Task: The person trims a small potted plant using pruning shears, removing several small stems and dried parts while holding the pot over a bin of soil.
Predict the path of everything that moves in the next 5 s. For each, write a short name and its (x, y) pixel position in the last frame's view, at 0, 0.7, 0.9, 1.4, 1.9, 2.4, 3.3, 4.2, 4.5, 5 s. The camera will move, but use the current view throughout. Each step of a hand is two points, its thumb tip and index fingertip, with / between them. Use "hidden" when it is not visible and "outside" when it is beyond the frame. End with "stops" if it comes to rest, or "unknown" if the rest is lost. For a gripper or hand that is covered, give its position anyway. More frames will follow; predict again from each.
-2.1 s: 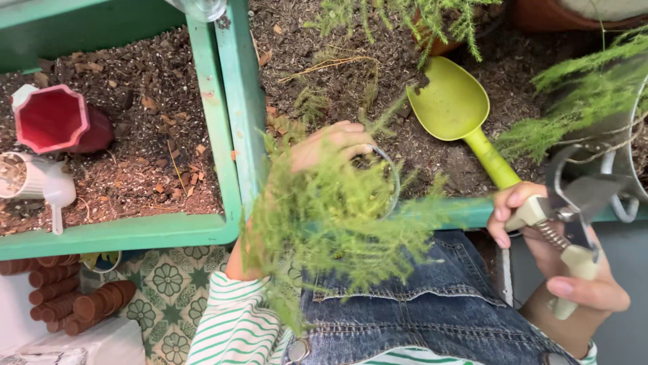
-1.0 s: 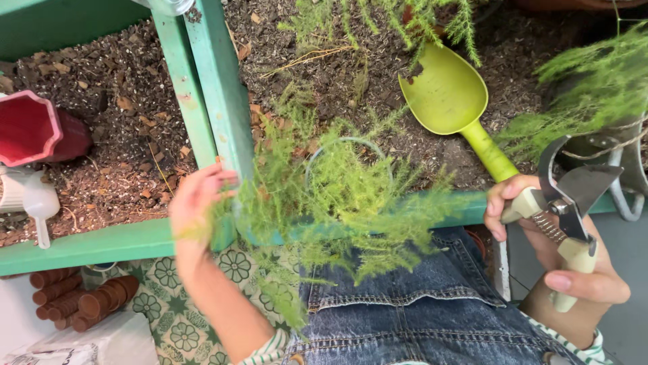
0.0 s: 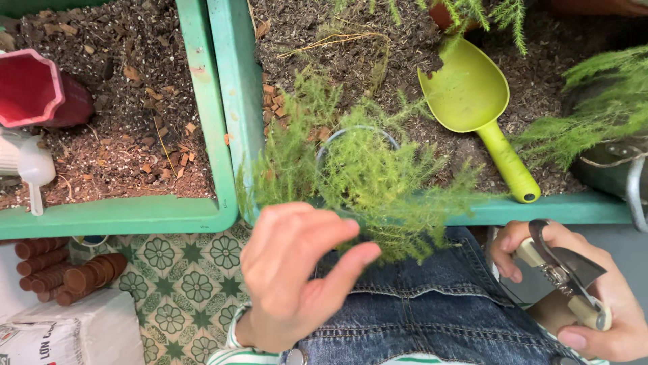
pruning shears with cream handles: (559, 274) (493, 310) (460, 290) (441, 276) (437, 273) (450, 289) (618, 287) (476, 258) (463, 250) (466, 256)
left hand: (380, 246)/(353, 223) (359, 205)/(358, 186) (360, 207)/(359, 194) (378, 228)/(370, 213) (371, 228)/(371, 213) (349, 233)/(339, 232) (255, 364)/(259, 349) (421, 240)/(434, 235) (419, 236)/(431, 233) (421, 233)/(441, 226)
right hand: (567, 328)/(518, 236) (509, 339)/(452, 299) (498, 360)/(421, 266) (470, 353)/(407, 270) (454, 350)/(407, 271) (490, 353)/(416, 279) (612, 287)/(533, 274) (471, 297)/(468, 235) (459, 290)/(457, 230) (455, 291)/(457, 230)

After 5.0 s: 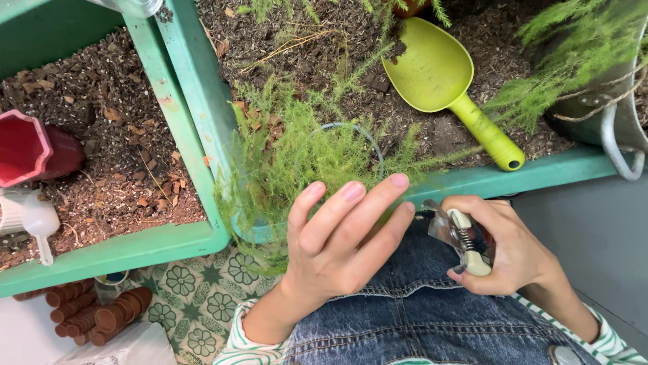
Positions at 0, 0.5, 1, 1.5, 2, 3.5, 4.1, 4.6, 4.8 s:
pruning shears with cream handles: (458, 233) (456, 228) (463, 232) (456, 232) (467, 233) (544, 231) (458, 250) (471, 255) (467, 253)
left hand: (390, 217)/(407, 207) (392, 216)/(407, 207) (400, 219)/(409, 206) (396, 221)/(407, 205) (401, 227)/(403, 208) (361, 203)/(357, 192) (360, 207)/(353, 196) (358, 213)/(353, 201) (359, 214)/(355, 201)
right hand: (453, 270)/(444, 209) (443, 259)/(444, 204) (447, 262)/(450, 206) (441, 254)/(450, 205) (446, 247)/(461, 203) (528, 290)/(491, 195) (482, 295)/(427, 223) (494, 300)/(429, 233) (491, 293)/(423, 231)

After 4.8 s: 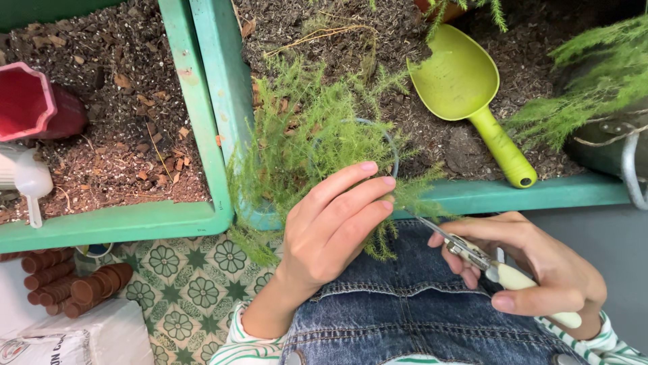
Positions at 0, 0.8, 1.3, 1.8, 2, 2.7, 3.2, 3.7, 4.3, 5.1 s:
pruning shears with cream handles: (481, 262) (499, 264) (498, 266) (488, 259) (488, 260) (479, 256) (477, 256) (528, 276) (493, 229) (501, 216)
left hand: (383, 211)/(385, 197) (394, 208)/(403, 187) (396, 208)/(410, 187) (398, 209)/(410, 189) (397, 207)/(409, 188) (399, 209)/(408, 192) (400, 211)/(411, 194) (399, 210)/(407, 195) (403, 216)/(412, 202) (399, 217)/(410, 201)
right hand: (504, 303)/(436, 236) (526, 316)/(457, 236) (527, 317)/(453, 243) (519, 309)/(451, 242) (518, 310)/(448, 245) (527, 296)/(449, 258) (505, 299)/(452, 260) (556, 319)/(501, 245) (519, 277)/(456, 208) (507, 262)/(467, 201)

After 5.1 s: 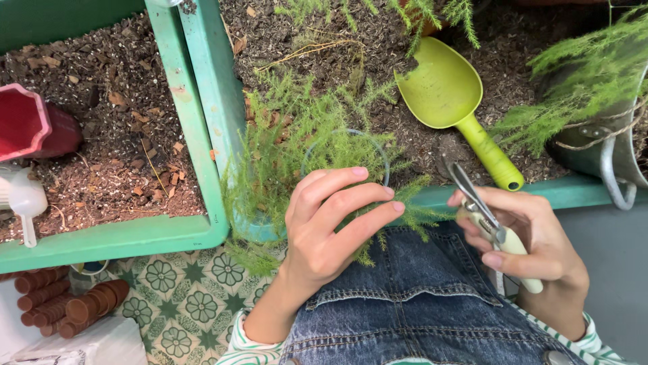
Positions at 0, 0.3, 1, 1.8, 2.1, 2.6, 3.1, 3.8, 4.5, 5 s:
pruning shears with cream handles: (486, 218) (469, 186) (447, 209) (440, 199) (436, 209) (438, 216) (437, 218) (436, 210) (459, 200) (520, 275)
left hand: (387, 220)/(396, 204) (385, 228)/(398, 211) (384, 232)/(401, 217) (386, 236)/(401, 221) (386, 235)/(398, 221) (384, 235)/(399, 220) (385, 238)/(400, 221) (385, 237)/(401, 223) (383, 235)/(400, 222) (385, 230)/(365, 230)
right hand: (494, 262)/(454, 205) (474, 237)/(438, 173) (454, 254)/(416, 186) (454, 244)/(409, 182) (439, 253)/(403, 187) (445, 261)/(405, 193) (442, 261)/(403, 190) (435, 251)/(409, 202) (452, 244)/(429, 194) (539, 329)/(490, 249)

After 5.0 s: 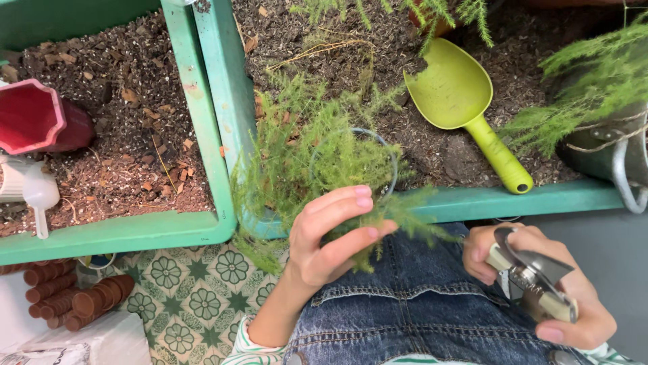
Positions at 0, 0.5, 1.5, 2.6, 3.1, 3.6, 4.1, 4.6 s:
pruning shears with cream handles: (529, 276) (530, 261) (465, 270) (493, 238) (512, 222) (551, 248) outside (594, 208)
cut green fern sprigs: hidden hidden (412, 231) (404, 261) (414, 251) (413, 267) (419, 264) hidden
left hand: (393, 229)/(374, 227) (411, 316)/(342, 246) (404, 260)/(394, 241) (386, 271)/(376, 241) (380, 263)/(375, 236) (392, 280)/(389, 264) (402, 311)/(395, 303) (233, 253)/(219, 251)
right hand: (548, 330)/(497, 249) (549, 325)/(492, 230) (473, 327)/(425, 230) (537, 319)/(439, 221) (566, 300)/(462, 213) (586, 302)/(474, 234) outside/(575, 200) (602, 278)/(533, 182)

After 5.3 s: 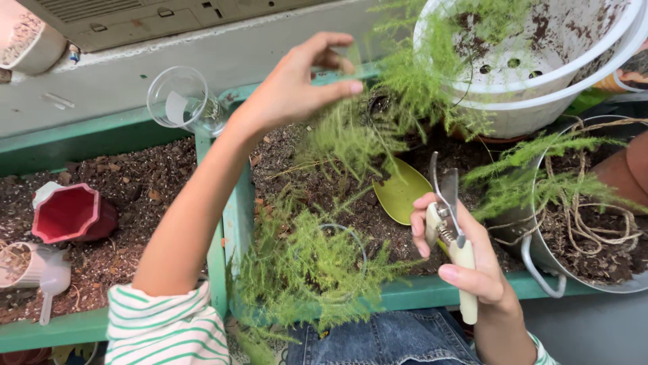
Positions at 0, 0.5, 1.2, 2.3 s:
pruning shears with cream handles: (450, 225) (435, 219) (421, 218) (383, 209)
left hand: (358, 88)/(349, 34) (357, 120)/(362, 60) (355, 113)/(354, 73) (265, 226)/(273, 211)
right hand: (449, 271)/(419, 203) (435, 262)/(406, 201) (408, 246)/(405, 201) (384, 237)/(394, 193)

